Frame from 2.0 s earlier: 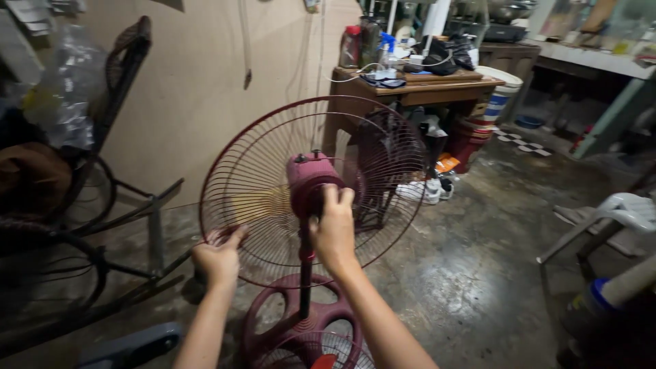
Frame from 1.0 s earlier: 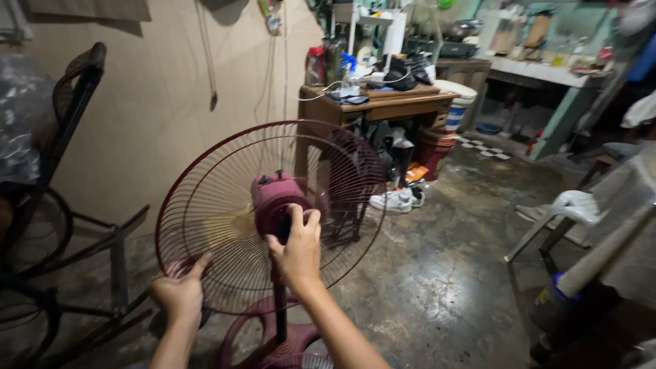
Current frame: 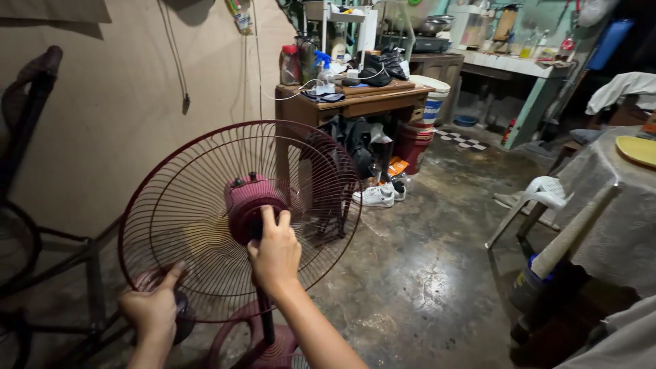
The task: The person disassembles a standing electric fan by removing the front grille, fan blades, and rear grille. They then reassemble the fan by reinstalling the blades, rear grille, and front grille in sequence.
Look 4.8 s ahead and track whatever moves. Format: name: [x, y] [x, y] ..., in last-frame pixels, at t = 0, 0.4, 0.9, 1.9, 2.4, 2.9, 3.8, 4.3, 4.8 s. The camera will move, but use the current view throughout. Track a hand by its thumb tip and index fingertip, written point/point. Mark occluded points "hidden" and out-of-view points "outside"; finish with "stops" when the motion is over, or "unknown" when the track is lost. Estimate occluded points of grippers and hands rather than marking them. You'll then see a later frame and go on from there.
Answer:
black plastic grille lock nut: [260, 227] [261, 223] [259, 225] [263, 223] [259, 227] [259, 227] [302, 231] [367, 235] hidden
left hand: [180, 266]/[162, 267] [180, 264]/[170, 267] [177, 263]/[168, 267] [179, 263]/[165, 287] [179, 263]/[161, 294] [180, 263]/[159, 299] [184, 263]/[173, 264] [178, 263]/[150, 258] [180, 265]/[158, 262]
right hand: [248, 238]/[270, 205] [247, 226]/[270, 209] [243, 227]/[269, 214] [245, 220]/[275, 212] [240, 228]/[270, 213] [244, 235]/[268, 217] [293, 236]/[305, 223] [359, 212]/[363, 220] [355, 194]/[355, 197]

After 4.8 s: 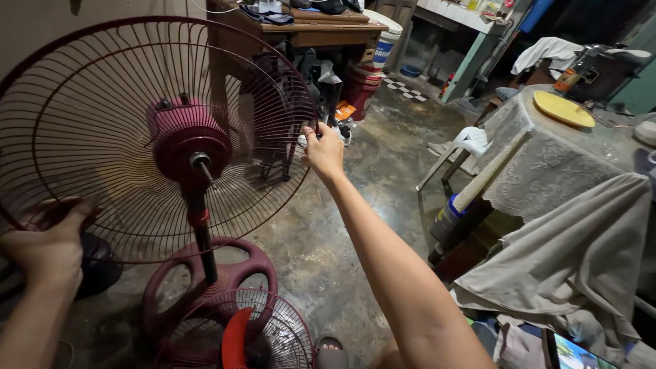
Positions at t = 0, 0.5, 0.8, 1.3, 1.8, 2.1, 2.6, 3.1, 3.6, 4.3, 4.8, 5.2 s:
maroon wire rear fan grille: [176, 149] [210, 224] [227, 337] outside outside outside outside outside outside outside [228, 364] outside
left hand: [87, 204]/[54, 200] [94, 265]/[83, 265] [91, 368]/outside outside outside outside [151, 338]/[156, 324] outside/[103, 245] outside/[106, 224] [29, 287]/[96, 251] [170, 344]/[154, 337] outside
right hand: [307, 127]/[307, 131] [352, 198]/[353, 203] [351, 290]/[362, 293] [304, 351]/[314, 357] [295, 353]/[307, 363] [284, 336]/[306, 331] [247, 265]/[246, 273] [292, 206]/[229, 222] [291, 193]/[238, 197] [299, 208]/[250, 214] [254, 351]/[266, 341] outside/[298, 361]

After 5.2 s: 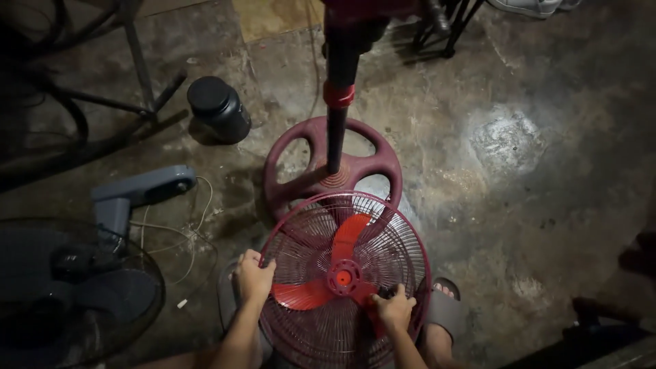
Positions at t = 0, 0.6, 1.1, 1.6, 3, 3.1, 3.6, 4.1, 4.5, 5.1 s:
maroon wire rear fan grille: [344, 277] [344, 274] [335, 301] [290, 345] hidden hidden hidden hidden hidden hidden
black plastic grille lock nut: [386, 293] [383, 289] [469, 241] hidden outside outside outside outside outside outside
left hand: [276, 260]/[261, 257] [291, 255]/[282, 249] [264, 236]/[254, 238] outside outside outside outside outside outside outside
right hand: [374, 294]/[400, 283] [375, 287]/[397, 276] [495, 233]/[471, 227] unknown

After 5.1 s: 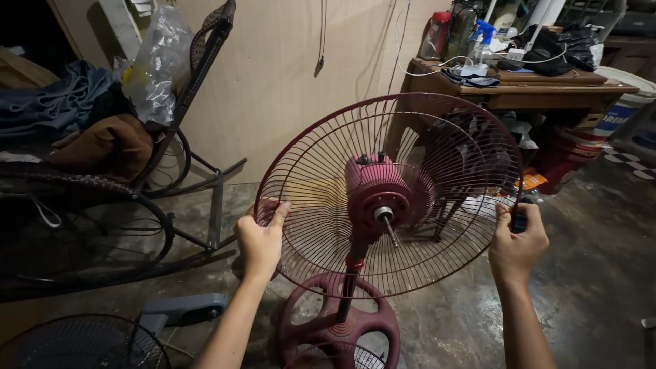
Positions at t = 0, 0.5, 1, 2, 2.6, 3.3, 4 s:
black plastic grille lock nut: [519, 220] [513, 222] [519, 223] [383, 251] [380, 223] [378, 223] [382, 218]
left hand: [288, 203]/[280, 211] [286, 197]/[269, 170] [374, 236]/[385, 198] [370, 237]/[380, 200] stops
right hand: [502, 203]/[506, 210] [499, 203]/[503, 215] [503, 202]/[511, 215] [366, 255]/[392, 235] [365, 232]/[385, 207] [371, 232]/[380, 208] [365, 227]/[393, 230]

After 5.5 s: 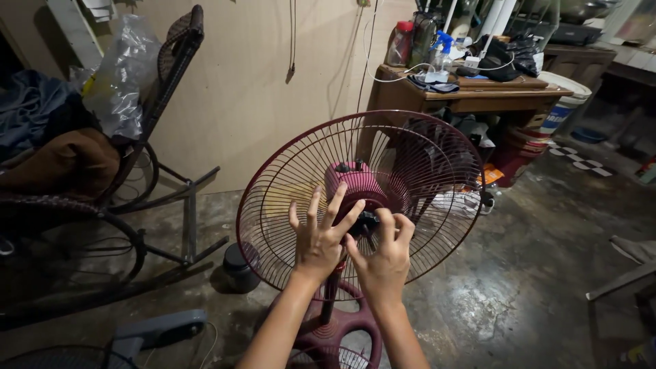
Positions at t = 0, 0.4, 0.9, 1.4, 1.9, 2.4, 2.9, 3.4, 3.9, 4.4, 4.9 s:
left hand: [347, 229]/[362, 204] [355, 241]/[363, 205] [354, 240]/[362, 205] [361, 236]/[363, 204] [359, 239]/[367, 206] [361, 245]/[368, 209] [353, 240]/[365, 207] [357, 243]/[365, 207] [361, 241]/[365, 206] [360, 246]/[368, 206] [351, 233]/[366, 206]
right hand: [350, 236]/[380, 215] [360, 215]/[381, 218] [353, 224]/[374, 218] [357, 221]/[374, 217] [358, 232]/[376, 217] [367, 218]/[383, 223] [374, 212]/[374, 233] [360, 216]/[377, 221] [355, 230]/[376, 214] [384, 222]/[385, 227] [363, 217]/[379, 217]

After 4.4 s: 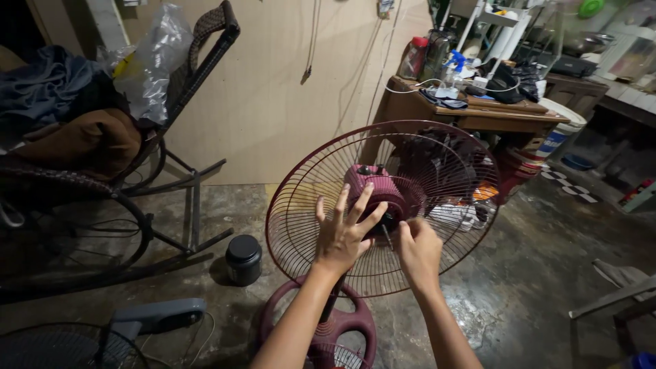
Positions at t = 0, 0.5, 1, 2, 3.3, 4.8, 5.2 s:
left hand: [373, 243]/[386, 205] [365, 230]/[384, 205] [372, 232]/[386, 206] [375, 243]/[386, 206] [371, 238]/[386, 203] stops
right hand: [398, 222]/[398, 226] [380, 215]/[395, 217] [369, 233]/[392, 212] [398, 218]/[396, 233] [380, 213]/[398, 230] [392, 214]/[393, 236] [395, 215]/[389, 236]

